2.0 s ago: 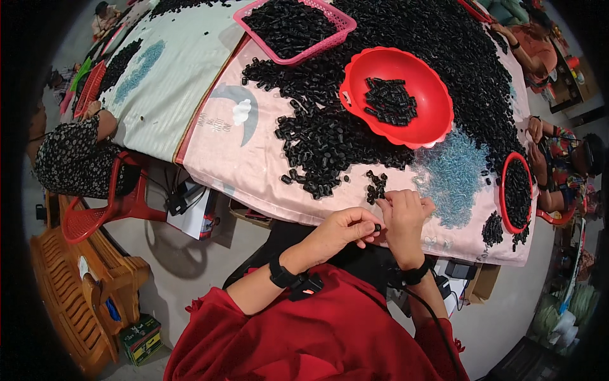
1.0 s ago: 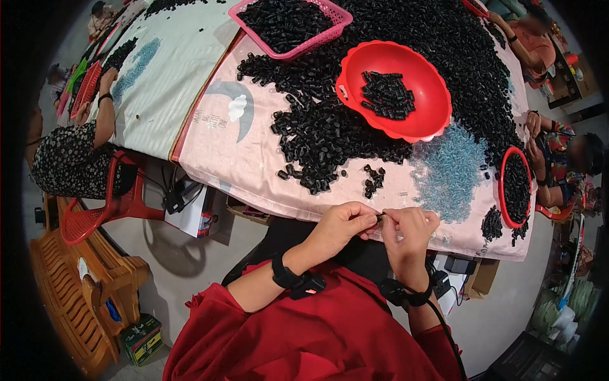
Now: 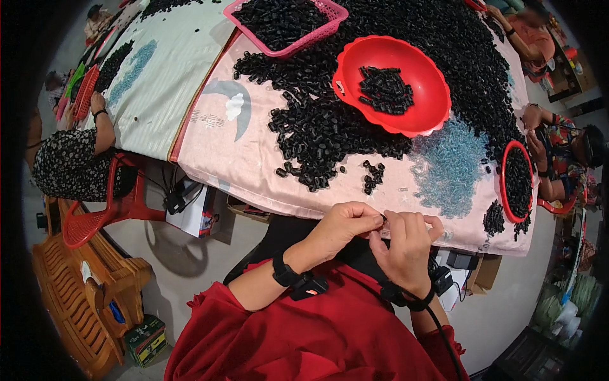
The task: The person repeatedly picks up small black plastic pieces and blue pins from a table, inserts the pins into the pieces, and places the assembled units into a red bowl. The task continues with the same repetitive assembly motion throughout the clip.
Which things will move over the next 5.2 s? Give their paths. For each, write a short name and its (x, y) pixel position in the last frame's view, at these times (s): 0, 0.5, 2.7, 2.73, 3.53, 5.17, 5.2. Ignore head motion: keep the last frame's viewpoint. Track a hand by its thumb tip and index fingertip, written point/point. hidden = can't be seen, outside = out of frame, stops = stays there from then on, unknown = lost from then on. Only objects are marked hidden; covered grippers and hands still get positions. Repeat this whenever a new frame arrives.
left hand: (378, 217)/(382, 221) (374, 223)/(375, 233) (369, 199)/(371, 198) (371, 201)/(375, 200) (378, 218)/(383, 214) (371, 220)/(377, 213) (371, 220)/(378, 213)
right hand: (377, 232)/(386, 216) (372, 239)/(383, 235) (405, 209)/(405, 202) (404, 210)/(404, 203) (392, 222)/(394, 216) (397, 207)/(398, 199) (396, 210)/(399, 201)

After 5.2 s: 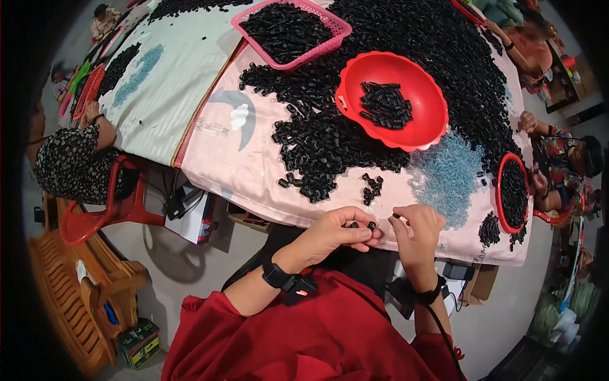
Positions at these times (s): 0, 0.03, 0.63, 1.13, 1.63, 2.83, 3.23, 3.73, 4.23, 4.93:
black plastic tube piece: (372, 226) (372, 226) (376, 228) (374, 228) (376, 232) (376, 234) (372, 239) (373, 241) (370, 234) (362, 221)
small black plastic cap: (397, 216) (397, 217) (389, 224) (382, 224) (382, 227) hidden hidden (375, 238) (373, 232) hidden
left hand: (369, 231)/(376, 224) (370, 231)/(376, 224) (373, 233)/(377, 226) (373, 234)/(374, 228) (373, 237)/(374, 233) (374, 227)/(376, 232) (373, 233)/(372, 236) (370, 234)/(369, 246) (367, 230)/(368, 238) (357, 208)/(370, 226)
right hand: (394, 219)/(396, 210) (394, 221)/(397, 213) (392, 228)/(391, 218) (385, 231)/(384, 220) (385, 233)/(383, 221) (375, 246)/(379, 223) (370, 248)/(379, 230) (368, 251)/(378, 242) (375, 240)/(379, 226) (412, 206)/(414, 201)

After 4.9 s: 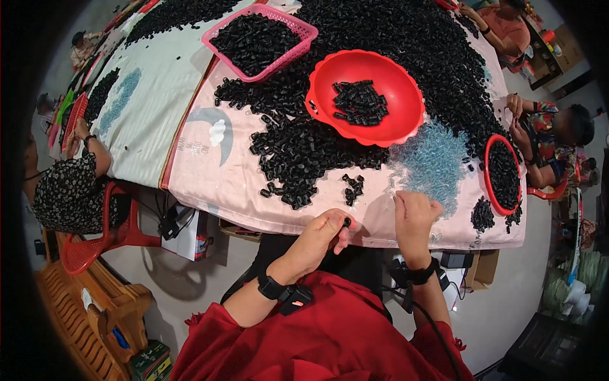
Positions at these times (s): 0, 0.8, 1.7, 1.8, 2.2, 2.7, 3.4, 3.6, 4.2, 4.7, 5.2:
black plastic tube piece: hidden hidden hidden hidden hidden hidden (348, 195) (348, 212) (353, 218) (356, 222) (349, 218)
left hand: (339, 210)/(356, 226) (350, 186)/(361, 181) (309, 161)/(308, 151) (312, 161)/(311, 153) (318, 171)/(320, 163) (343, 170)/(344, 167) (344, 195)/(344, 196) (342, 211)/(346, 211) (344, 217)/(355, 212) (349, 220)/(358, 216) (349, 220)/(358, 210)
right hand: (398, 201)/(399, 195) (397, 208)/(401, 204) (389, 210)/(393, 207) (391, 210)/(393, 207) (392, 213)/(394, 208) (396, 213)/(396, 202) (393, 213)/(396, 207) (375, 218)/(371, 207) (372, 213)/(370, 204) (369, 226)/(369, 218) (374, 224)/(375, 217)

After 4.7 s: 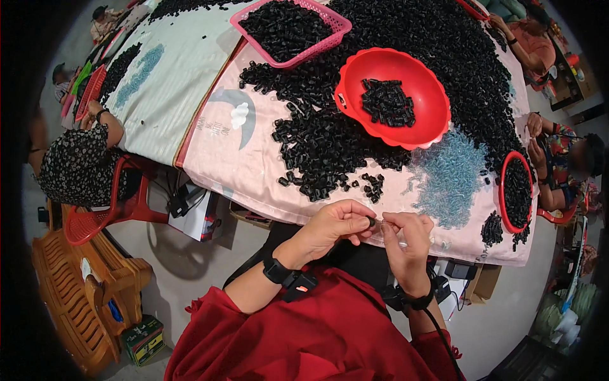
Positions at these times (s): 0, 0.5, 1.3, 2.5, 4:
small black plastic cap: hidden hidden hidden (380, 206) (387, 224)
left hand: (365, 218)/(373, 215) (364, 218)/(374, 210) (371, 226)/(376, 222) (369, 234)/(374, 229) (376, 231)/(382, 222)
right hand: (384, 227)/(385, 219) (388, 225)/(390, 218) (381, 229)/(379, 222) (378, 212)/(386, 208) (390, 228)/(392, 220)

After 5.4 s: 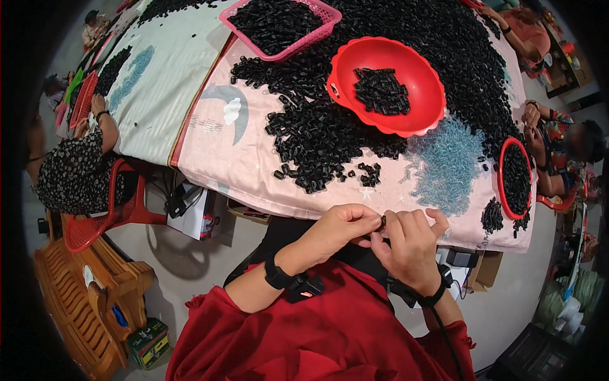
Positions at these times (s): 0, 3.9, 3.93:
left hand: (378, 219)/(381, 227) outside outside
right hand: (377, 233)/(387, 219) (405, 187)/(404, 179) (404, 187)/(403, 179)

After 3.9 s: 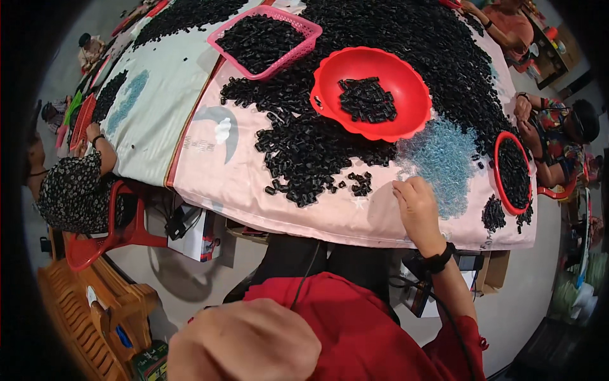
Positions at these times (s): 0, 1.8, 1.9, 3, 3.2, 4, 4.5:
left hand: outside (324, 166)/(323, 160) (327, 164)/(327, 158) (329, 171)/(325, 164) (340, 188)/(338, 188) (359, 217)/(371, 215) (359, 214)/(369, 212)
right hand: (398, 194)/(396, 186) (394, 199)/(394, 191) (393, 200)/(393, 192) (399, 203)/(398, 196) (395, 205)/(395, 198) (385, 214)/(385, 207) (378, 220)/(380, 212)

